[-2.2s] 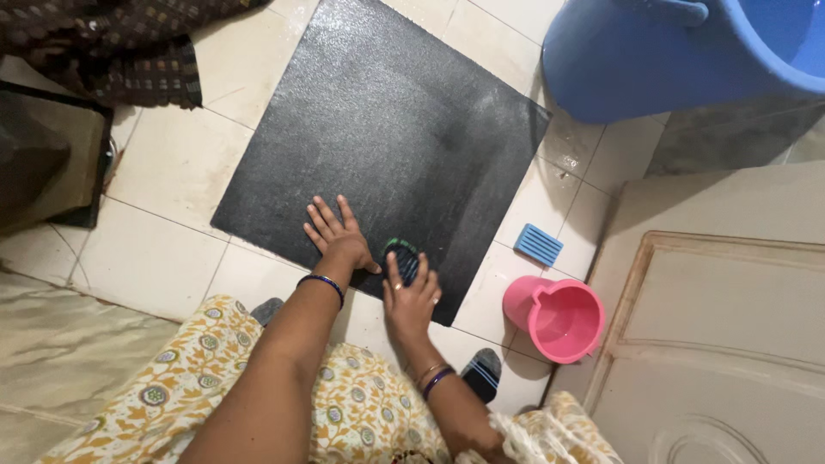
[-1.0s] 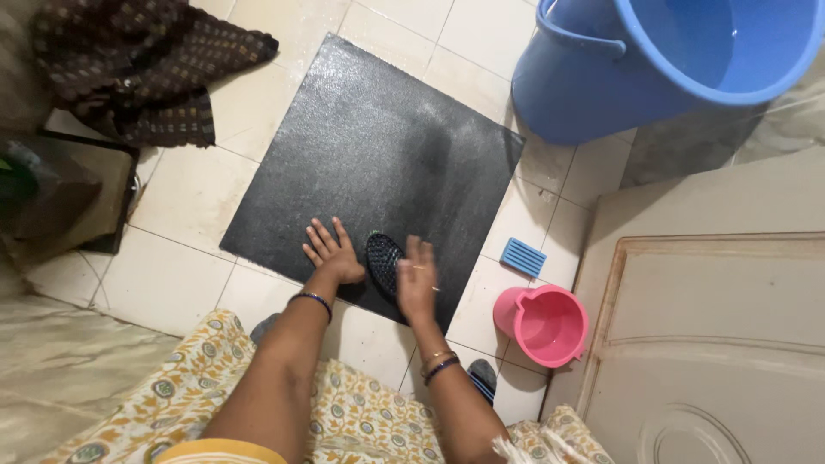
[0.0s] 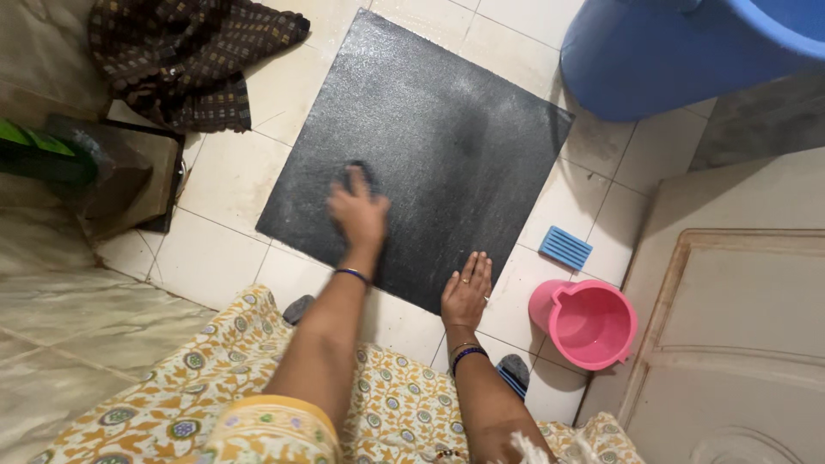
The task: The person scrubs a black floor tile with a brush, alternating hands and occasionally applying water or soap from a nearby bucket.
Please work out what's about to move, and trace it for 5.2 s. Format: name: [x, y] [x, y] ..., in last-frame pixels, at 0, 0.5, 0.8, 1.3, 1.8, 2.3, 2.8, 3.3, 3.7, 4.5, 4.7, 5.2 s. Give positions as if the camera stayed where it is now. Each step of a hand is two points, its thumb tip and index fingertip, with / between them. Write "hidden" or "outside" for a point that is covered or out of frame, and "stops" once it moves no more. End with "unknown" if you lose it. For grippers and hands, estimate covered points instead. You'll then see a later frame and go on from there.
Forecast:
black oval scrub brush with green bristles: [357, 188] [382, 170] [318, 149] [482, 193] [325, 123] [495, 180] [341, 81] [505, 152] [347, 46] [429, 67] [348, 30] [546, 148]
left hand: [384, 200]/[353, 167] [396, 169]/[368, 159] [343, 159]/[311, 128] [478, 215]/[495, 178] [351, 132]/[314, 105] [496, 196]/[508, 161] [367, 92]/[336, 60] [509, 174]/[519, 133] [376, 62]/[351, 26] [441, 66]/[425, 56] [373, 39]/[346, 9] [550, 150]/[560, 122]
right hand: [456, 273]/[475, 253] [455, 274]/[474, 254] [458, 274]/[477, 254] [454, 276]/[473, 256] [455, 274]/[475, 255] [454, 278]/[472, 258] [453, 277]/[472, 257] [452, 281]/[470, 261] [448, 284]/[468, 264] stops

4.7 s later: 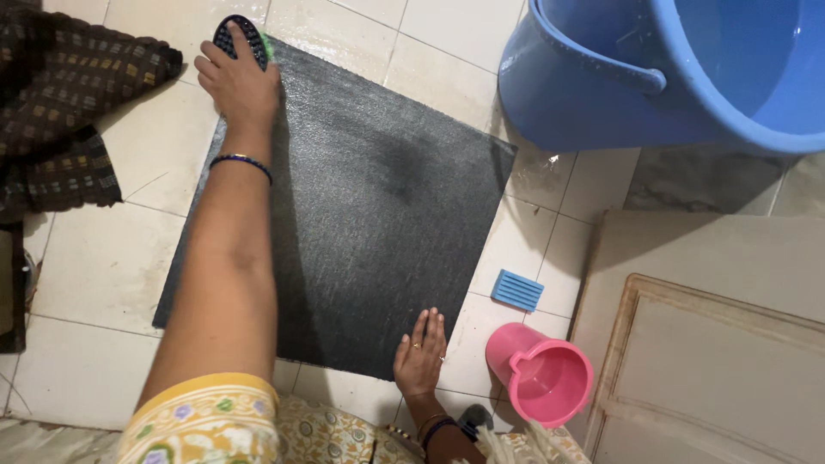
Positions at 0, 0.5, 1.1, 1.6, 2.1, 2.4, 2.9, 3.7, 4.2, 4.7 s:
black oval scrub brush with green bristles: [242, 49] [496, 170] [281, 57] [484, 166] [267, 79] [430, 159] [296, 126] [454, 244] [219, 183] [415, 283]
left hand: [278, 58]/[234, 21] [500, 172]/[508, 141] [315, 71]/[274, 29] [485, 180]/[486, 149] [297, 94]/[255, 52] [436, 175]/[429, 136] [315, 136]/[298, 127] [456, 256]/[457, 215] [257, 190]/[210, 159] [425, 298]/[419, 258]
right hand: [406, 336]/[426, 312] [403, 336]/[427, 311] [408, 334]/[428, 309] [406, 336]/[425, 312] [406, 332]/[426, 307] [408, 327]/[428, 303] [406, 327]/[426, 303] [403, 323]/[427, 300] [402, 321]/[421, 296] [397, 318]/[425, 294]

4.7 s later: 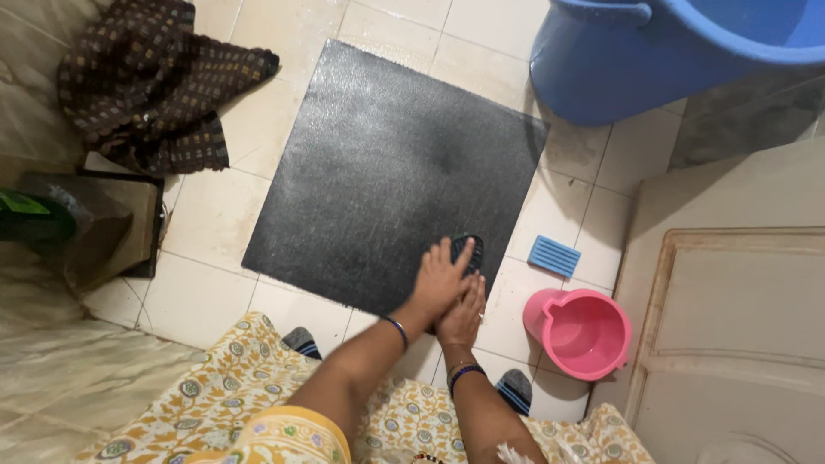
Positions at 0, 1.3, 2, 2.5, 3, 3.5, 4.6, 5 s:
black oval scrub brush with green bristles: [462, 258] [430, 291] [462, 153] [436, 270] [489, 167] [467, 274] [455, 290] [491, 160]
left hand: [470, 273]/[465, 234] [426, 315]/[420, 250] [406, 314]/[371, 245] [402, 316]/[367, 248] [405, 312]/[370, 247] stops
right hand: [444, 294]/[470, 273] [439, 312]/[438, 261] [445, 166]/[449, 138] [422, 279]/[425, 250] [471, 175]/[479, 147] [447, 277]/[464, 253] [440, 287]/[463, 262] [471, 163]/[491, 136]

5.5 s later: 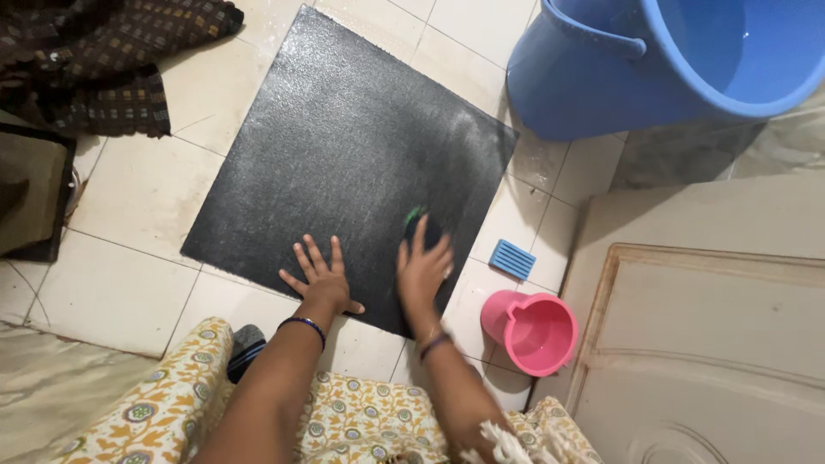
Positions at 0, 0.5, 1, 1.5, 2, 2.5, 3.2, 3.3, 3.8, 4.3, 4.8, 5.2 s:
black oval scrub brush with green bristles: [421, 237] [409, 163] [383, 205] [422, 185] [370, 196] [377, 294] [355, 163] [377, 212] [356, 210] [376, 217] [362, 172] [352, 140]
right hand: [402, 246]/[423, 219] [388, 173]/[405, 143] [365, 219]/[375, 186] [403, 190]/[421, 163] [356, 212]/[364, 177] [362, 307]/[370, 276] [341, 180]/[341, 144] [363, 227]/[365, 195] [341, 225]/[340, 192] [358, 230]/[361, 197] [344, 184]/[351, 151] [337, 157]/[341, 117]

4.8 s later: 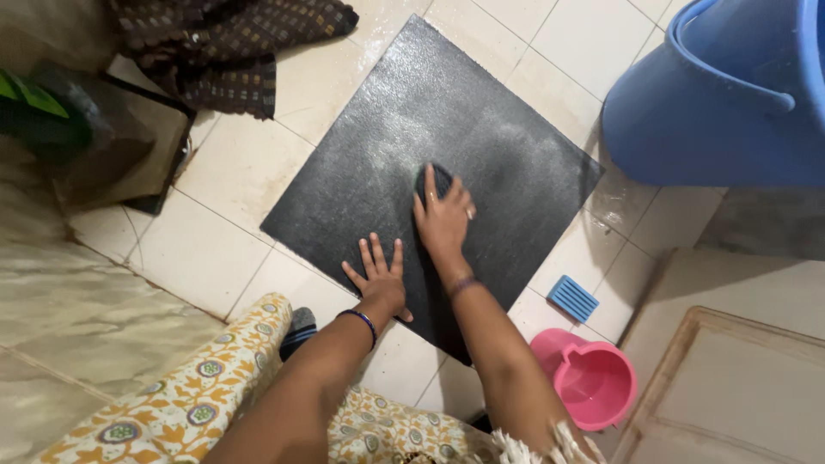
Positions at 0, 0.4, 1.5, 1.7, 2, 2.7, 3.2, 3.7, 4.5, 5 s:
black oval scrub brush with green bristles: [436, 189] [432, 157] [479, 185] [472, 296] [469, 250] [470, 290] [564, 184] [503, 294] [590, 190] [512, 294]
right hand: [416, 198]/[430, 167] [415, 170]/[427, 135] [458, 193]/[479, 160] [452, 304]/[470, 275] [452, 255]/[465, 227] [451, 300]/[469, 271] [542, 183]/[569, 162] [482, 291]/[513, 275] [566, 188]/[600, 175] [492, 288]/[525, 276]

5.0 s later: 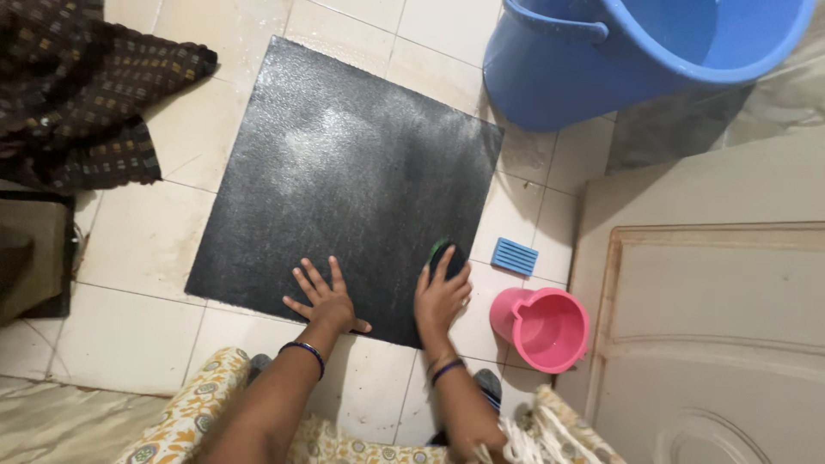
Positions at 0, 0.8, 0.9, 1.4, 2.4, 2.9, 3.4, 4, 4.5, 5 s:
black oval scrub brush with green bristles: [445, 267] [340, 91] [343, 88] [498, 144] [484, 153] [363, 132] [443, 176] [454, 216] [328, 197] [463, 270]
right hand: [426, 267]/[450, 246] [330, 104]/[356, 69] [336, 107]/[352, 70] [475, 136]/[507, 123] [462, 148]/[494, 135] [346, 148]/[367, 109] [419, 173]/[454, 154] [431, 215]/[461, 192] [314, 212]/[335, 174] [437, 268]/[469, 247]

